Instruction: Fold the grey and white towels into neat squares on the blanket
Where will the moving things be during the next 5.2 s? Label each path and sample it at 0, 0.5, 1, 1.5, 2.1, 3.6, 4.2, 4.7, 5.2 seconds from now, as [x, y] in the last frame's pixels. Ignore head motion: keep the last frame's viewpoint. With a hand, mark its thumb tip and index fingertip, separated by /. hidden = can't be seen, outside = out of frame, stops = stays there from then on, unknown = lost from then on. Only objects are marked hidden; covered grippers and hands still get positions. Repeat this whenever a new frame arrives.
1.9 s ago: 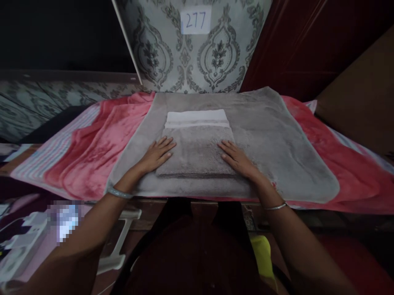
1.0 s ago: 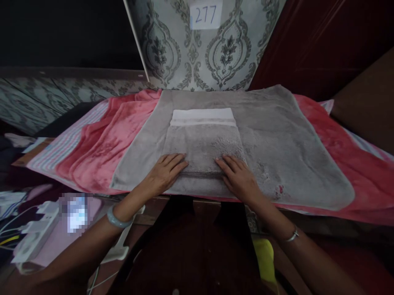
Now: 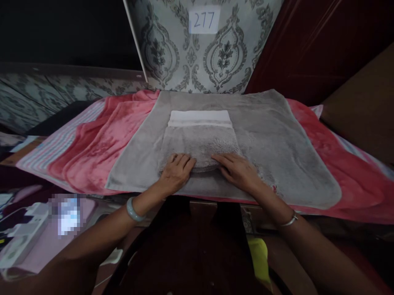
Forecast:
left hand: [188, 168]/[195, 160] [185, 170]/[195, 165] [196, 169]/[204, 156] [185, 160]/[189, 144] [162, 155]/[163, 146] [178, 165]/[177, 157] [184, 175]/[183, 173] [182, 172]/[184, 175] [180, 174]/[183, 176]
right hand: [221, 166]/[210, 157] [228, 173]/[211, 160] [211, 164]/[206, 149] [212, 161]/[209, 146] [213, 161]/[210, 146] [195, 152]/[192, 150] [195, 154]/[192, 152] [192, 157]/[190, 154] [187, 161]/[185, 155]

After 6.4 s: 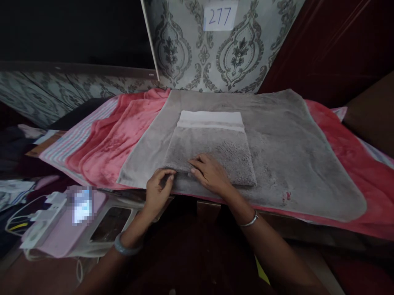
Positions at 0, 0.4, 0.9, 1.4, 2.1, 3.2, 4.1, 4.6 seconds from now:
left hand: [172, 176]/[175, 174] [169, 173]/[172, 169] [161, 174]/[164, 172] [234, 181]/[240, 171] [229, 168]/[236, 168] [233, 174]/[233, 174] [232, 176]/[231, 179] [230, 177]/[233, 179]
right hand: [190, 169]/[186, 163] [192, 169]/[186, 163] [210, 170]/[201, 163] [258, 182]/[252, 173] [256, 180]/[251, 171] [214, 142]/[212, 130] [213, 136]/[212, 126] [212, 133]/[212, 123]

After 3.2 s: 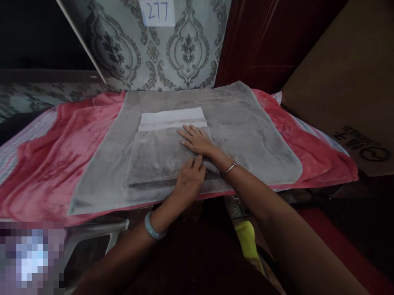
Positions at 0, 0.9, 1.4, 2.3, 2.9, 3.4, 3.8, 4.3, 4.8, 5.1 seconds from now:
left hand: [202, 171]/[203, 171] [200, 174]/[201, 176] [199, 175]/[203, 176] [203, 178]/[206, 178] [162, 169]/[163, 157] [158, 173]/[158, 158] [137, 183]/[136, 165] [135, 185]/[137, 166] [129, 188]/[139, 174] [126, 187]/[132, 173]
right hand: [180, 143]/[177, 132] [178, 137]/[176, 128] [177, 134]/[175, 124] [177, 134]/[176, 124] [184, 154]/[180, 142] [188, 167]/[182, 151] [189, 166]/[183, 152] [190, 166]/[184, 153] [189, 167]/[183, 154] [206, 163]/[199, 155]

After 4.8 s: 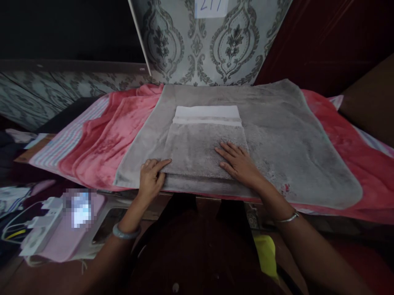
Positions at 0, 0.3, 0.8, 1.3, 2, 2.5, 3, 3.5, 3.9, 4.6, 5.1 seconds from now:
left hand: [162, 171]/[171, 161] [162, 170]/[167, 158] [223, 156]/[224, 141] [225, 159]/[225, 144] [225, 159]/[225, 145] [225, 160]/[225, 145] [226, 159]/[226, 145] [198, 156]/[196, 142] [197, 156]/[195, 142] [211, 175]/[217, 161] [211, 176]/[217, 161]
right hand: [219, 163]/[214, 149] [240, 162]/[232, 153] [251, 178]/[246, 162] [249, 177]/[244, 155] [247, 176]/[246, 150] [249, 176]/[242, 153] [252, 172]/[246, 157] [217, 163]/[217, 147] [219, 163]/[217, 148] unknown

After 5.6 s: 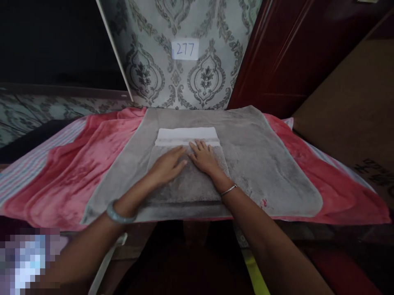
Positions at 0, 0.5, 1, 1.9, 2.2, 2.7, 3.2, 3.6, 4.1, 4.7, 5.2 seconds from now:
folded grey towel with white border: [187, 164] [187, 164] [187, 164] [187, 164] [187, 164] [187, 164] [187, 164] [187, 164] [187, 164] [187, 164] [190, 172]
left hand: [186, 160]/[188, 149] [184, 145]/[182, 137] [184, 145]/[183, 138] [189, 140]/[190, 134] [190, 140]/[190, 134] [169, 136]/[166, 131] [169, 135]/[165, 131] [169, 136]/[165, 131] [182, 164]/[181, 150] [167, 167]/[165, 153] [146, 198]/[143, 199]
right hand: [189, 154]/[190, 143] [189, 154]/[189, 144] [189, 142]/[190, 134] [193, 140]/[192, 134] [194, 136]/[198, 131] [196, 136]/[199, 131] [198, 137]/[200, 133] [187, 160]/[188, 148] [189, 160]/[190, 148] [222, 190]/[220, 175] [237, 189]/[235, 176]

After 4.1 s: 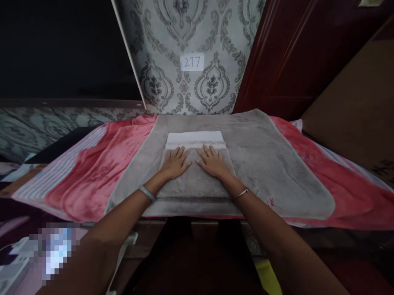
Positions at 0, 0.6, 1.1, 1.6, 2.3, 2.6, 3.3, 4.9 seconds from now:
folded grey towel with white border: [195, 165] [195, 165] [198, 171] [196, 170] [196, 168] [192, 169] [158, 197] [221, 167]
left hand: [190, 164]/[189, 152] [177, 167]/[175, 155] [159, 194]/[156, 194] [173, 195]/[166, 198] [187, 189]/[194, 188] [186, 188]/[180, 177] [121, 204]/[123, 199] [199, 136]/[197, 130]
right hand: [197, 161]/[197, 150] [228, 189]/[227, 175] [243, 188]/[241, 176] [237, 187]/[237, 184] [214, 185]/[218, 183] [224, 194]/[223, 192] [203, 152]/[202, 149] [269, 167]/[267, 167]

